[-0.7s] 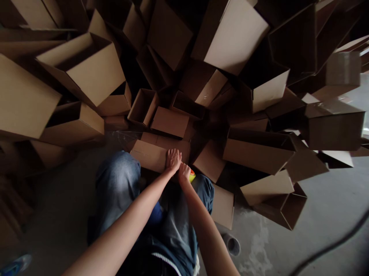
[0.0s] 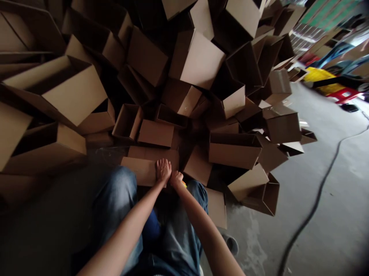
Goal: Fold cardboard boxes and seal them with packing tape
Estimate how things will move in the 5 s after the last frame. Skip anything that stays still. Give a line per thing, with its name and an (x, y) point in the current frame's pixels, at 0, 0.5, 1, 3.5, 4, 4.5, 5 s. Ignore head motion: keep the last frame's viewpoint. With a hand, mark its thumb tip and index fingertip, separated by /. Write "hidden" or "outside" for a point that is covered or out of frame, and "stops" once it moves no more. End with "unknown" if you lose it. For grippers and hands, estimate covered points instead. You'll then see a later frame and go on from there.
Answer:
orange and blue tape dispenser: (183, 185) hidden hidden (172, 177) stops
left hand: (168, 162)/(167, 161) (167, 163)/(167, 162) (166, 162)/(168, 163) (127, 167)/(129, 167) (129, 168)/(130, 168) (129, 168)/(129, 167) (129, 167)/(126, 166)

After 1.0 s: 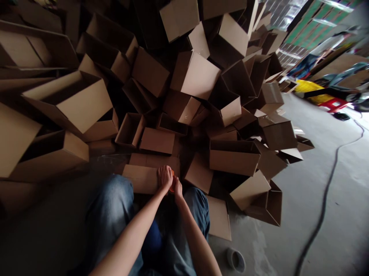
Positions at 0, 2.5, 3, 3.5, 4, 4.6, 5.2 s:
left hand: (169, 168)/(171, 170) (131, 173)/(132, 173) (133, 174)/(134, 174) (132, 174)/(132, 173) (133, 173)/(130, 173) (136, 178)/(130, 176) (136, 179)/(129, 177)

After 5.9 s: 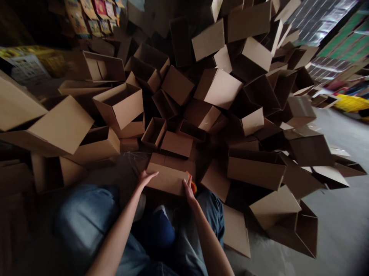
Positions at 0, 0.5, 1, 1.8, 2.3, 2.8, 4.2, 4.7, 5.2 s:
left hand: (157, 173)/(154, 171) (158, 172)/(154, 171) (158, 173)/(153, 170) (158, 173)/(153, 170) (158, 172)/(154, 170) (158, 172)/(154, 170) (143, 165)/(151, 168) unknown
right hand: (185, 178)/(189, 175) (194, 189)/(195, 185) (195, 183)/(194, 179) (204, 228)/(199, 171) (193, 226)/(198, 173) (202, 223)/(196, 172) (175, 187)/(183, 172) (168, 198)/(166, 184) (161, 199)/(157, 190)

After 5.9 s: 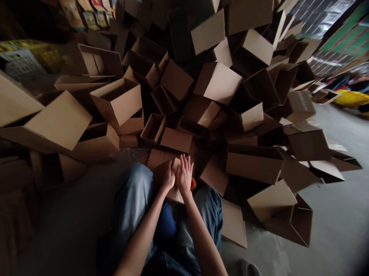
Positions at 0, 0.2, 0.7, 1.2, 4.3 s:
small brown cardboard box: (172, 182) (177, 185) (174, 185) (170, 180) (176, 157)
left hand: (173, 167)/(172, 160) (178, 168)/(178, 163) (177, 169)/(175, 163) (165, 164)/(164, 160) (180, 173)/(170, 189)
right hand: (179, 165)/(181, 155) (184, 170)/(186, 161) (181, 171)/(184, 161) (185, 188)/(191, 184) unknown

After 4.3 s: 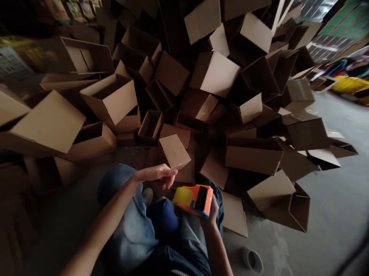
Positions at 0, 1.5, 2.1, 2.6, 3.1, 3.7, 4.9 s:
orange and blue tape dispenser: hidden (179, 196) (175, 190) (192, 217) (199, 213) (208, 209) (208, 201)
left hand: (179, 172)/(169, 189) (174, 171)/(162, 177) (163, 162)/(151, 163) (153, 157)/(138, 157) (163, 152)/(147, 156) (176, 150)/(165, 143) (180, 152)/(168, 147)

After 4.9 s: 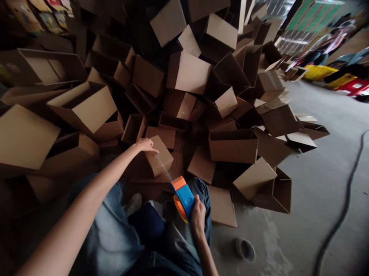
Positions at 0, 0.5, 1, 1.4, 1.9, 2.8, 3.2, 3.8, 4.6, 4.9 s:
left hand: (160, 153)/(148, 150) (160, 153)/(150, 150) (160, 153)/(150, 149) (160, 151)/(150, 146) (165, 150)/(160, 155) (166, 163)/(164, 164) (166, 163)/(165, 165) (160, 157)/(160, 159) (159, 155)/(153, 139) (162, 158)/(148, 138)

